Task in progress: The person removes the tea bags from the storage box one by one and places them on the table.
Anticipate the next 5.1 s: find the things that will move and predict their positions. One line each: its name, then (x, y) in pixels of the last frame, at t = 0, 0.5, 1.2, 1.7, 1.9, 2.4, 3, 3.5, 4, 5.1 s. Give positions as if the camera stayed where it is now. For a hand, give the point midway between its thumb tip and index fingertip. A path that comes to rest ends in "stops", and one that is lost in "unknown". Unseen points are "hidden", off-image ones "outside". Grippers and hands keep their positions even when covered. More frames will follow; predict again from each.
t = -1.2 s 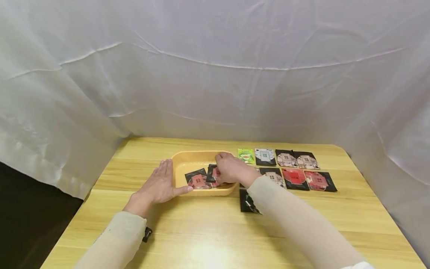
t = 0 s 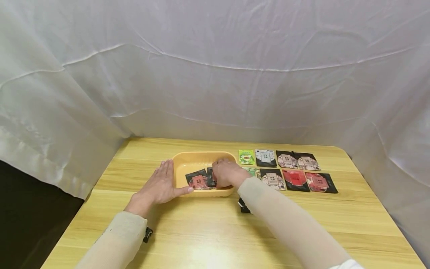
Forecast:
black and pink tea bag: (212, 177) (210, 174) (223, 170) (256, 180) (270, 187) (280, 203) (277, 203) (276, 203) (273, 205) hidden
black and pink tea bag: (222, 180) (222, 180) (222, 180) (222, 180) (222, 180) (222, 180) (222, 180) (222, 180) (222, 180) (212, 178)
right hand: (217, 179) (212, 173) (227, 171) (260, 180) (271, 186) (283, 202) (280, 203) (275, 197) (235, 171) (218, 177)

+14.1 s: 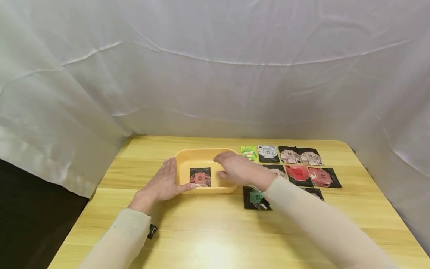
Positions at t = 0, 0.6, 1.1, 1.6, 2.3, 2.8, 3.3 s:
black and red tea bag: (200, 177) (204, 175) (202, 175) (201, 175) (202, 174) (204, 175) (207, 167)
right hand: (218, 167) (209, 173) (202, 174) (203, 174) (204, 173) (207, 174) (210, 169)

